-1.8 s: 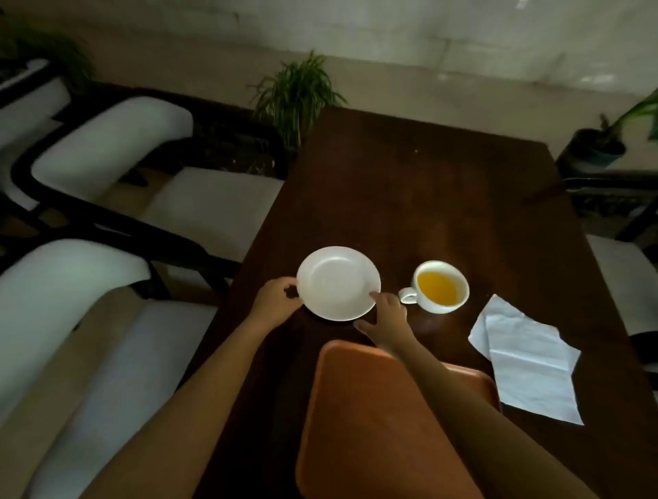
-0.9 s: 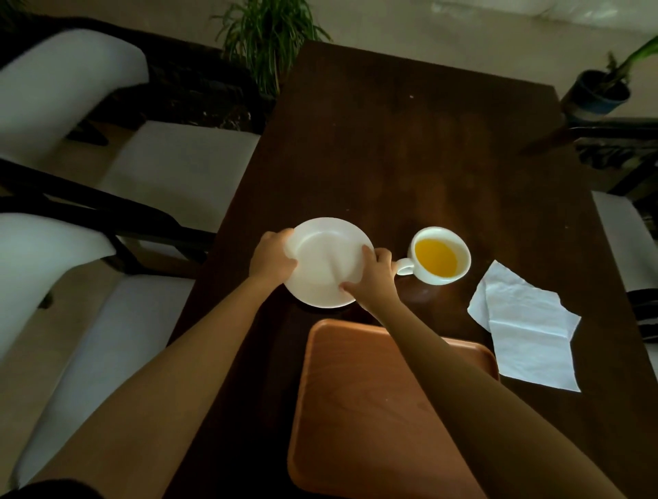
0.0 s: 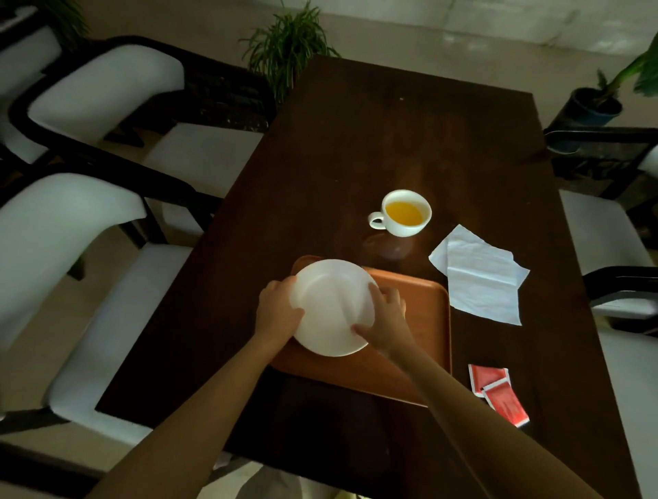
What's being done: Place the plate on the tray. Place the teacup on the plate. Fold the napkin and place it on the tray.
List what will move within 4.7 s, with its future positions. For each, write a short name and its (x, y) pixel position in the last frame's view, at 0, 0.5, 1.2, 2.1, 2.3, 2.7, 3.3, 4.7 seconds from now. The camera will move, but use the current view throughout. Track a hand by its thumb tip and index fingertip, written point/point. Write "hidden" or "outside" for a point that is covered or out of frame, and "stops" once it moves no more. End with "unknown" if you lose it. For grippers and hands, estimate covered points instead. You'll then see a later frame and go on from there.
white plate: (334, 308) (332, 323) stops
white teacup: (405, 213) (405, 213) (405, 213) (402, 218) (389, 226) (347, 274) (326, 306) (327, 309)
left hand: (300, 304)/(294, 276) (297, 317)/(292, 288) (378, 236)/(364, 191) (388, 237)/(387, 202) (377, 249)/(369, 208) (345, 302)/(323, 256) (330, 335)/(299, 290) (460, 299)/(462, 300)
right hand: (351, 322)/(371, 280) (348, 336)/(370, 300) (401, 244)/(437, 223) (394, 237)/(422, 213) (384, 250)/(409, 220) (350, 305)/(364, 260) (334, 337)/(342, 283) (517, 325)/(504, 316)

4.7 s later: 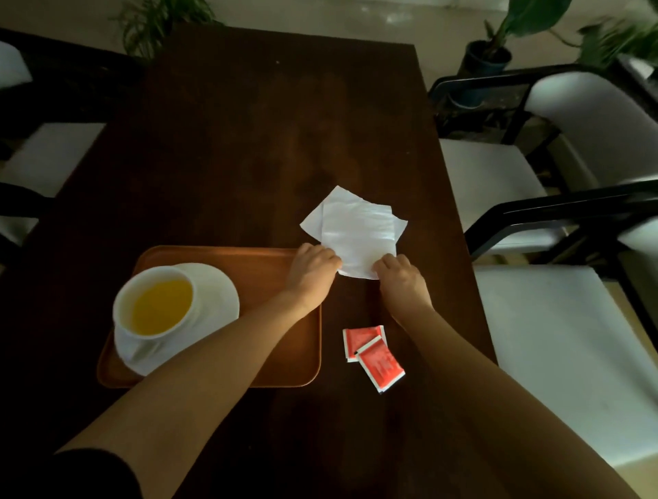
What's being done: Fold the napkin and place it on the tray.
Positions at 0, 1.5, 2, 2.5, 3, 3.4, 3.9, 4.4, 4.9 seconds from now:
white paper napkin: (359, 239) (357, 212) (357, 215) (324, 208) (282, 275) (280, 290) (283, 276) stops
white paper napkin: (322, 215) (322, 215) (322, 215) (322, 215) (322, 215) (322, 215) (322, 215) (361, 227) (356, 221)
left hand: (333, 263)/(338, 264) (348, 225)/(349, 230) (342, 212)/(347, 214) (307, 231)/(307, 221) (271, 300)/(267, 273) (270, 316)/(271, 286) (330, 272)/(328, 255) (360, 249)/(365, 247) (351, 226)/(354, 227)
right hand: (392, 278)/(382, 271) (370, 233)/(367, 226) (373, 223)/(369, 216) (347, 197)/(353, 200) (308, 252)/(313, 251) (309, 268)/(315, 251) (374, 249)/(379, 223) (399, 258)/(395, 236) (393, 234)/(389, 225)

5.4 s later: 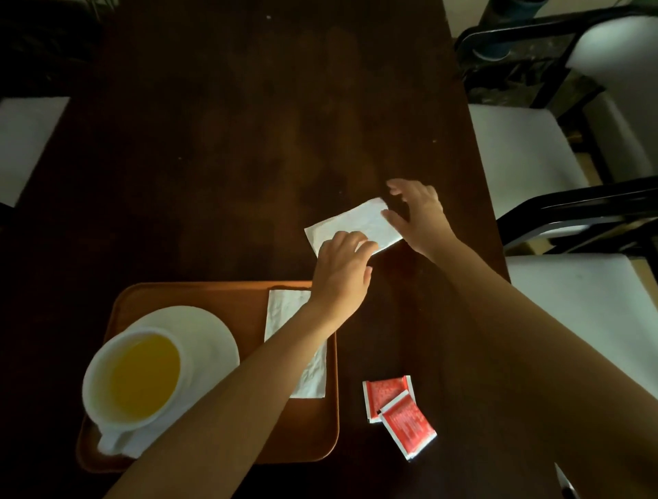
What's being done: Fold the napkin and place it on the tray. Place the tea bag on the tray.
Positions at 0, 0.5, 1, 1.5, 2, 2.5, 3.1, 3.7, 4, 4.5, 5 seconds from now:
white paper napkin: (354, 228) (350, 227) (377, 272) (342, 339) (303, 343) (301, 345) (297, 339) stops
red tea bag packet: (407, 425) (407, 425) (407, 425) (407, 425) (407, 425) (407, 425) (407, 425) (411, 430) (398, 445) (345, 445) (300, 419)
left hand: (370, 262)/(373, 242) (357, 242)/(359, 241) (353, 260)/(359, 256) (301, 338)/(303, 328) (276, 359)/(266, 336) (279, 369)/(266, 346) (414, 416)/(402, 379) (414, 414)/(406, 401) (389, 436)/(397, 406) (328, 422)/(358, 426) (288, 429)/(284, 414)
right hand: (386, 211)/(389, 184) (379, 257)/(375, 236) (393, 235)/(400, 240) (347, 283)/(351, 272) (301, 290)/(303, 281) (299, 298)/(296, 281) (423, 382)/(423, 362) (416, 437)/(423, 427) (401, 467)/(407, 452) (357, 480)/(347, 426) (368, 429)/(376, 373)

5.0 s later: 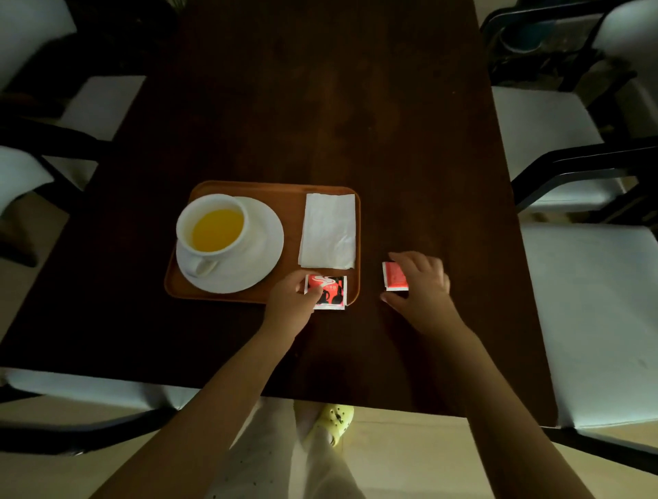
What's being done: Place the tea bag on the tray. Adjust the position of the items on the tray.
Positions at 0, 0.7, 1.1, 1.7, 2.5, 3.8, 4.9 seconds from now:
white teacup: (214, 227) (214, 227) (214, 227) (214, 227) (216, 227) (219, 232) (233, 224)
red tea bag packet: (399, 276) (368, 269) (320, 278) (327, 287) stops
left hand: (320, 281)/(316, 276) (318, 269)/(307, 255) (309, 265)/(304, 255) (314, 275)/(298, 255) (230, 259)/(184, 216) (200, 261)/(214, 198) (219, 202)/(229, 184)
right hand: (382, 292)/(391, 251) (360, 275)/(368, 254) (329, 294)/(331, 251) (333, 285)/(330, 264) (237, 248)/(226, 198) (216, 274)/(247, 215) (267, 252)/(288, 228)

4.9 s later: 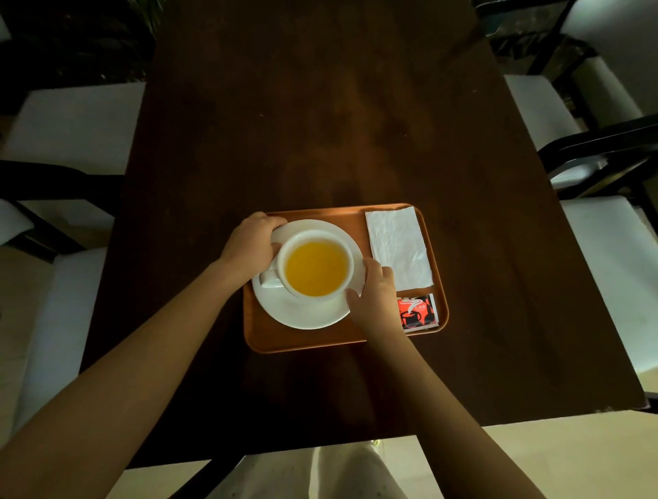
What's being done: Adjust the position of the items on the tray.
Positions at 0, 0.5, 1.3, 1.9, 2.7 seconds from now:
left hand: (277, 237)/(281, 215) (275, 222)/(277, 201) (394, 290)/(383, 260) (391, 290)/(380, 271) (396, 317)/(384, 297)
right hand: (346, 285)/(360, 255) (385, 269)/(381, 244) (406, 275)/(408, 248) (420, 270)/(418, 250) (418, 312)/(417, 289)

